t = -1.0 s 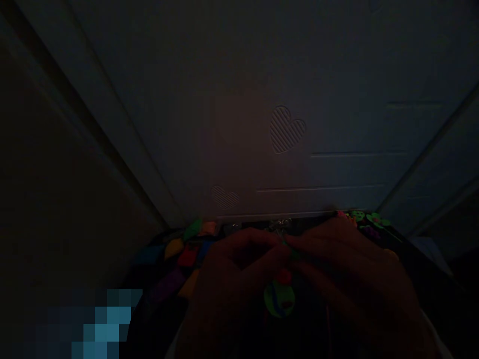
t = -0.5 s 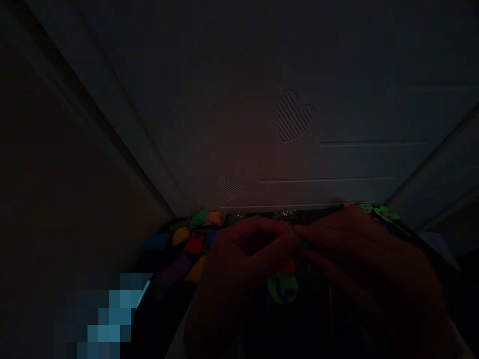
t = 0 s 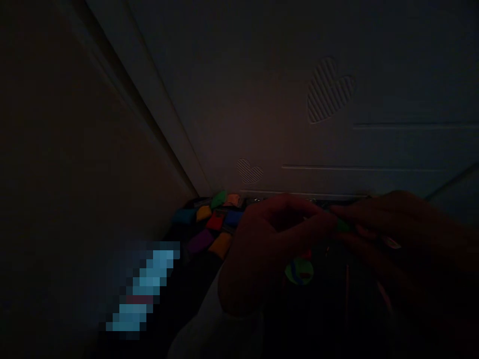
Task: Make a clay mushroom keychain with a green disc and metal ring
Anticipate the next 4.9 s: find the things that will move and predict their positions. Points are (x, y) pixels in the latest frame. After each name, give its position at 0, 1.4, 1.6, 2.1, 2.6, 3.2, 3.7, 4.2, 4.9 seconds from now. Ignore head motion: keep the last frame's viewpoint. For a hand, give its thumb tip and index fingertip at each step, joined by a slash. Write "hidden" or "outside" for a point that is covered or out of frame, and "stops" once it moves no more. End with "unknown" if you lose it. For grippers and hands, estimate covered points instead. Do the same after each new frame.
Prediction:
small green clay piece: (341, 224) (336, 219) (335, 220) (335, 218) (336, 219) (332, 217) (337, 217) (339, 221) (335, 219)
left hand: (332, 220)/(324, 222) (334, 226)/(320, 184) (336, 223)/(321, 182) (331, 225)/(320, 188) (331, 222)/(323, 190) (328, 222)/(319, 192) (332, 227)/(320, 185) (333, 226)/(320, 179) (328, 223)/(318, 181)
right hand: (348, 240)/(333, 216) (347, 233)/(333, 209) (347, 234)/(333, 210) (349, 234)/(337, 213) (351, 235)/(337, 215) (355, 234)/(340, 218) (343, 232)/(340, 213) (344, 234)/(334, 212) (346, 236)/(337, 217)

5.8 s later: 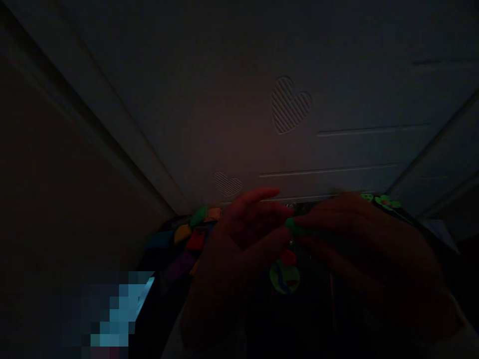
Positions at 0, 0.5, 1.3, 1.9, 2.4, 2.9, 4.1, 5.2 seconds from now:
small green clay piece: (294, 227) (296, 231) (312, 222) (295, 212) (295, 220) (307, 218) (307, 223) (309, 223)
left hand: (289, 233)/(277, 194) (292, 236)/(279, 195) (295, 240)/(301, 232) (291, 226)/(289, 215) (290, 225)/(294, 223) (286, 223)/(288, 210) (289, 233)/(296, 216) (290, 238)/(299, 223)
right hand: (306, 241)/(296, 228) (304, 243)/(294, 230) (310, 231)/(303, 219) (306, 226)/(289, 206) (300, 237)/(289, 210) (305, 234)/(296, 212) (302, 234)/(292, 223) (307, 232)/(300, 225)

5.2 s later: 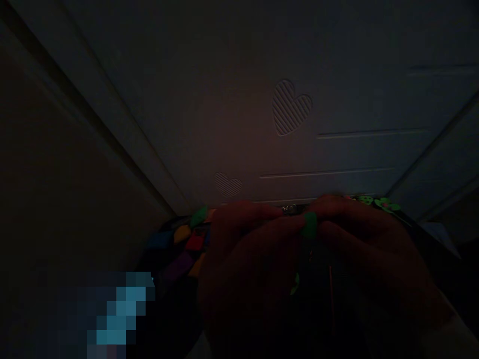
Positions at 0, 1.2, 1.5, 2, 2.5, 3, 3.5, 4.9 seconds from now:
small green clay piece: (310, 224) (301, 217) (300, 219) (297, 221) (295, 220) (297, 216) (297, 220) (312, 232)
left hand: (291, 239)/(300, 224) (295, 228)/(302, 224) (295, 224)/(300, 225) (290, 227)/(295, 228) (287, 224)/(291, 222) (287, 228)/(287, 217) (288, 225)/(291, 222) (314, 246)/(306, 224)
right hand: (308, 233)/(301, 226) (301, 234)/(299, 218) (303, 240)/(301, 222) (303, 237)/(298, 222) (306, 238)/(299, 225) (303, 236)/(301, 214) (300, 238)/(291, 215) (314, 237)/(307, 225)

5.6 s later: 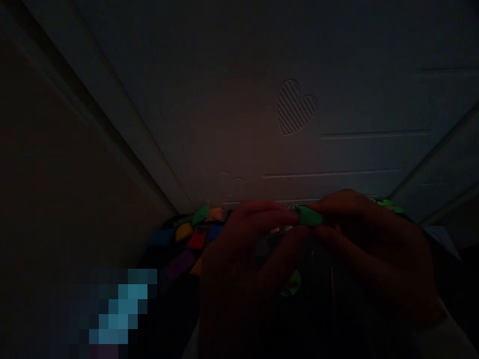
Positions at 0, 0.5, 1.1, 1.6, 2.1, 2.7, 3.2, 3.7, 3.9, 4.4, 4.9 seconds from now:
small green clay piece: (309, 216) (308, 217) (322, 215) (318, 222) (286, 209) (300, 218) (298, 219) (299, 218) (301, 218) (309, 214) (307, 215)
left hand: (302, 230)/(304, 222) (302, 227)/(304, 222) (314, 235)/(290, 207) (316, 237)/(307, 212) (296, 222)/(288, 207) (300, 228)/(297, 209) (299, 220)/(298, 208) (299, 221)/(298, 210) (297, 221)/(298, 210) (298, 227)/(302, 212) (301, 229)/(303, 215)
right hand: (312, 234)/(308, 215) (309, 234)/(306, 217) (316, 219)/(313, 213) (319, 221)/(308, 221) (322, 216)/(321, 206) (310, 236)/(307, 220) (308, 239)/(305, 227) (305, 237)/(302, 228) (306, 236)/(305, 227) (310, 232)/(313, 224) (315, 233)/(314, 224)

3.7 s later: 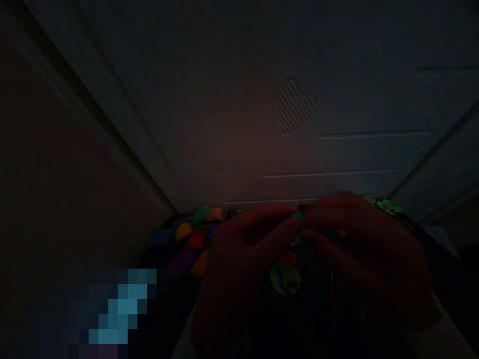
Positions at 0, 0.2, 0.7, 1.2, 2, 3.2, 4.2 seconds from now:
small green clay piece: (298, 218) (300, 219) (308, 215) (306, 216) (303, 213) (307, 218) (299, 218)
left hand: (298, 222)/(297, 211) (296, 222)/(297, 210) (297, 228)/(301, 212) (300, 229)/(302, 216) (299, 228)/(301, 217) (300, 231)/(303, 213) (291, 226)/(285, 203)
right hand: (303, 237)/(301, 228) (305, 237)/(303, 228) (309, 232)/(312, 224) (314, 233)/(312, 224) (311, 232)/(304, 221) (313, 235)/(311, 224) (305, 241)/(302, 227)

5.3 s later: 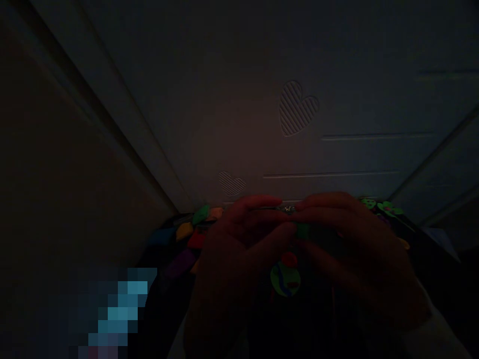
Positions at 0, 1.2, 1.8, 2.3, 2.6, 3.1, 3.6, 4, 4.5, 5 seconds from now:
small green clay piece: (302, 230) (244, 207) (248, 206) (277, 219) (282, 222) (290, 222) (295, 220) (291, 219) (297, 228) (307, 231)
left hand: (295, 225)/(278, 203) (241, 203)/(240, 197) (242, 203)/(241, 198) (271, 211)/(268, 208) (277, 217)/(273, 213) (281, 222)/(281, 208) (293, 225)/(285, 211) (288, 219)/(281, 211) (288, 221)/(289, 211) (301, 226)/(297, 214)
right hand: (296, 243)/(292, 219) (278, 303)/(270, 303) (295, 267)/(292, 262) (307, 249)/(318, 237) (309, 248)/(320, 236) (312, 239)/(325, 227) (312, 236)/(337, 225) (312, 238)/(333, 232) (329, 253)/(345, 233) (323, 258)/(329, 241)

